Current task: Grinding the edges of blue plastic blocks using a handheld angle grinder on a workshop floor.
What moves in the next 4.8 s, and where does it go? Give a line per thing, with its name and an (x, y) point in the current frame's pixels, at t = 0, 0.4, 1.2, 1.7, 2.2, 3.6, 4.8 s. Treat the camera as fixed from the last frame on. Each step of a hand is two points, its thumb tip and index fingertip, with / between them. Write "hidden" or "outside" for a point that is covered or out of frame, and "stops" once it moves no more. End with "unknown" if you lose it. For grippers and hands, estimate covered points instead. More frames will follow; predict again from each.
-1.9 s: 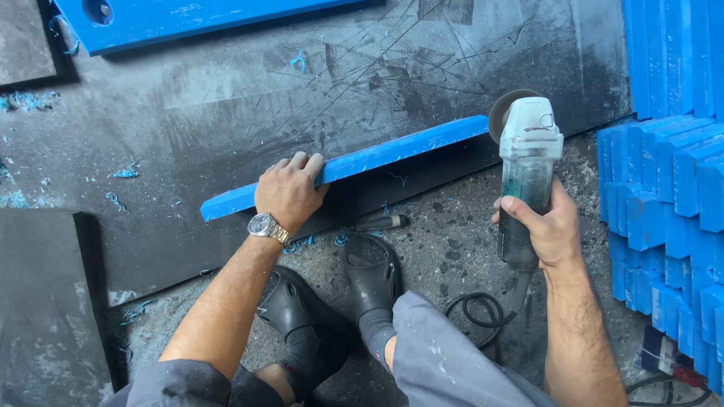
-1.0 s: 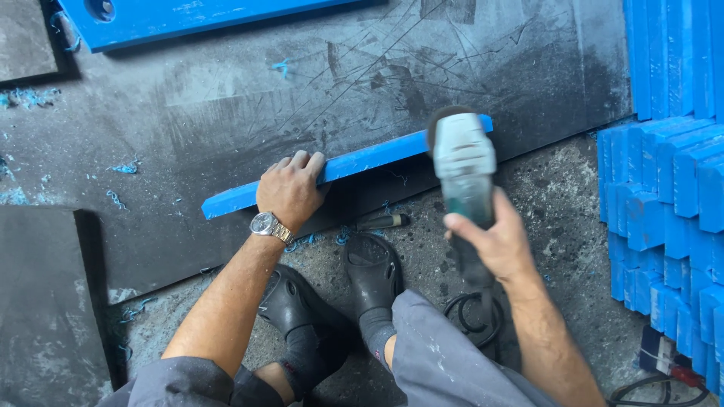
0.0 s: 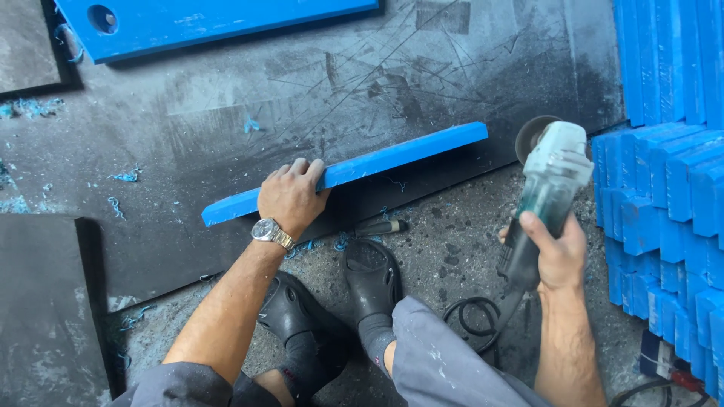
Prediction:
blue plastic block with two holes: (346, 172) (405, 153) (399, 152) (405, 149) (400, 144) (398, 150) (395, 149)
gray and teal angle grinder: (546, 198) (523, 189) (450, 200) (392, 219) (450, 186) (336, 227) (365, 242)
left hand: (329, 185)/(318, 173) (368, 165)/(374, 149) (284, 193)/(285, 181) (285, 195)/(287, 180) (284, 197)/(283, 181) (284, 194)/(274, 172) (285, 194)/(275, 173)
right hand: (522, 218)/(529, 203) (501, 214)/(524, 181) (430, 232)/(469, 186) (386, 255)/(413, 197) (430, 220)/(457, 175) (335, 268)/(346, 202) (369, 289)/(376, 216)

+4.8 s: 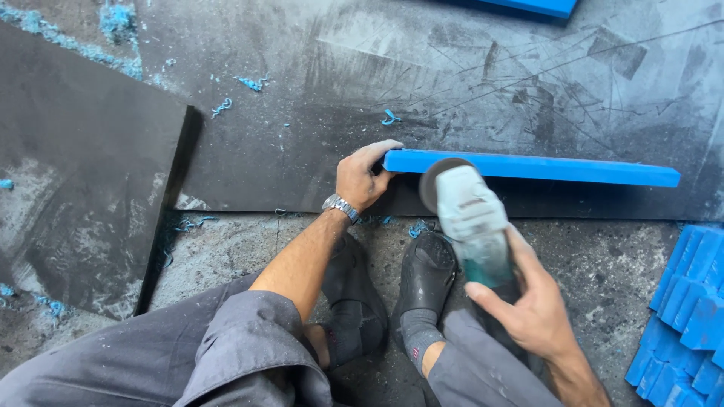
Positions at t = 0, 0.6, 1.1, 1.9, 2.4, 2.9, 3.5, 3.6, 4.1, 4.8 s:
blue plastic block with two holes: (532, 168) (533, 173) (524, 160) (552, 158) outside outside outside outside outside outside
gray and teal angle grinder: (481, 243) (587, 256) (568, 234) (711, 287) (706, 337) outside outside outside outside outside
left hand: (395, 166)/(399, 144) (403, 166)/(408, 143) (434, 174)/(434, 147) (440, 159)/(439, 137) outside outside outside outside (720, 363)/outside (722, 365)/outside
right hand: (471, 289)/(500, 224) (576, 272)/(610, 234) (556, 265)/(598, 221) (711, 293)/(692, 273) (686, 353)/(682, 317) outside outside outside outside outside

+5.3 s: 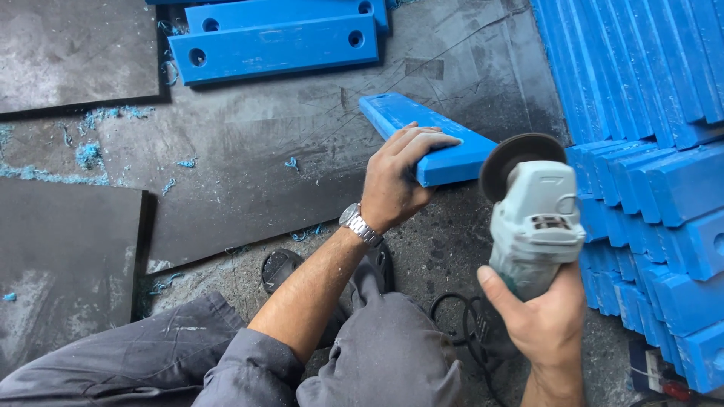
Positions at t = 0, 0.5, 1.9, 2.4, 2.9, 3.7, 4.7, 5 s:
blue plastic block with two holes: (429, 131) (429, 134) (431, 136) (425, 85) (363, 112) (350, 198) (356, 203) (355, 202)
gray and teal angle grinder: (532, 240) (541, 242) (573, 282) (525, 271) (497, 265) (497, 235) (441, 218) (444, 216)
left hand: (442, 174)/(451, 139) (441, 172)/(450, 140) (451, 186)/(459, 157) (414, 105)/(391, 71) (357, 132)/(346, 99) (365, 204)/(360, 191) (330, 213)/(329, 201) (326, 210)/(327, 201)
right hand: (484, 273)/(526, 229) (491, 279)/(529, 238) (535, 313)/(559, 261) unknown

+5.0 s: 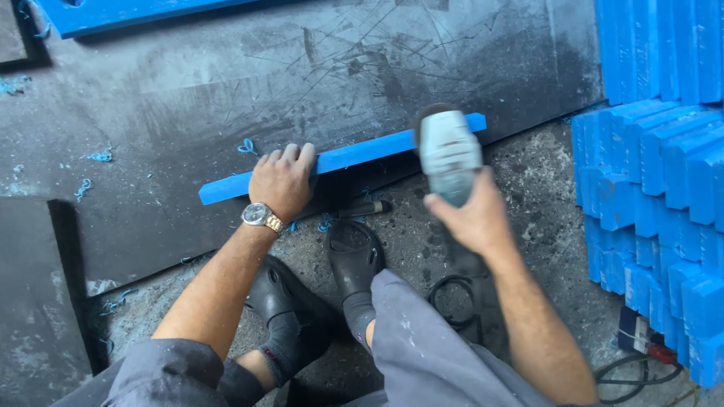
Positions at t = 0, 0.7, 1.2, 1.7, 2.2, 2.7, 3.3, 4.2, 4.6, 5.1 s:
blue plastic block with two holes: (343, 157) (399, 120) (405, 124) (395, 126) (393, 122) (389, 120) (382, 123) (382, 123) (389, 126) (409, 118)
gray and teal angle grinder: (455, 181) (524, 169) (489, 160) (454, 168) (381, 189) (390, 181) (364, 193) (313, 221) (432, 194) (405, 194)
left hand: (306, 168)/(306, 158) (354, 139)/(357, 124) (288, 176)/(285, 163) (280, 180)/(283, 162) (278, 182)/(273, 158) (277, 181)/(266, 156) (274, 180)/(261, 157) (275, 180)/(260, 158) (279, 183)/(268, 160) (309, 167)/(308, 148)
right hand: (431, 199)/(464, 174) (498, 177)/(520, 156) (460, 172)/(489, 144) (424, 184)/(453, 150) (364, 211)/(396, 172) (363, 204)/(395, 167) (341, 219)/(372, 180) (300, 252)/(320, 204) (411, 209)/(425, 186) (389, 215)/(406, 182)

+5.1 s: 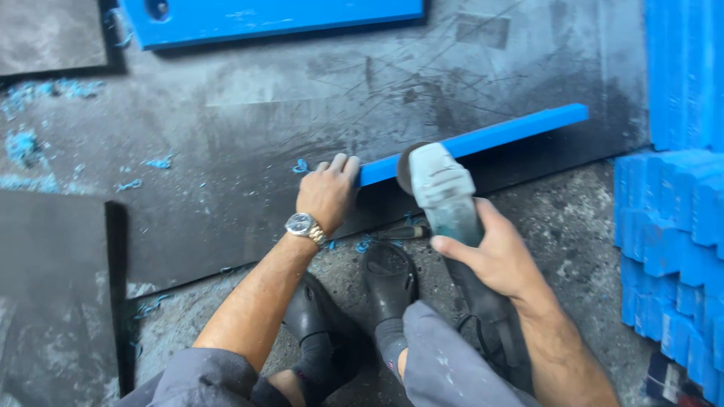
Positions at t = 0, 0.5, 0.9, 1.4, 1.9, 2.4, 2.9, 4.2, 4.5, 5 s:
blue plastic block with two holes: (458, 146) (458, 141) (459, 133) (528, 89) outside (680, 286) (668, 274) (641, 274) (647, 282) (635, 285)
gray and teal angle grinder: (455, 222) (597, 166) (621, 194) (616, 272) outside outside outside outside outside outside
left hand: (355, 187)/(356, 168) (359, 181)/(355, 167) (360, 180)/(353, 158) (460, 119)/(417, 25) (692, 320)/outside (643, 318)/outside (627, 316)/outside (619, 317)/(702, 313) (620, 324)/(700, 325) (646, 360)/(683, 336)
right hand: (439, 241)/(454, 209) (585, 162)/(583, 162) (611, 196)/(608, 183) (599, 288)/(593, 259) outside outside outside/(709, 400) outside outside outside

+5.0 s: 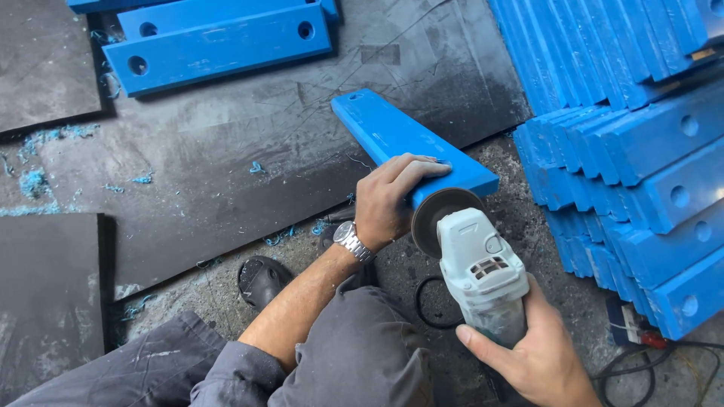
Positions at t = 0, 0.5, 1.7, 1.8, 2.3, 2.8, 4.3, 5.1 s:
blue plastic block with two holes: (409, 145) (410, 144) (425, 61) (421, 66) (424, 70) (421, 78) (319, 170) (324, 187)
gray and teal angle grinder: (488, 288) (575, 271) (511, 216) (495, 209) (452, 189) (536, 180) (472, 215) (476, 217)
left hand: (447, 199)/(444, 167) (436, 198)/(443, 166) (405, 86)/(408, 38) (402, 88)/(408, 43) (413, 95)/(407, 51) (399, 102)/(407, 57) (335, 176)/(331, 156) (340, 211)/(332, 163)
right hand: (468, 332)/(497, 268) (551, 290)/(559, 257) (479, 254)/(491, 214) (465, 247)/(482, 200) (426, 243)/(432, 213) (518, 208)/(514, 181) (460, 243)/(469, 217) (363, 232)/(360, 224)

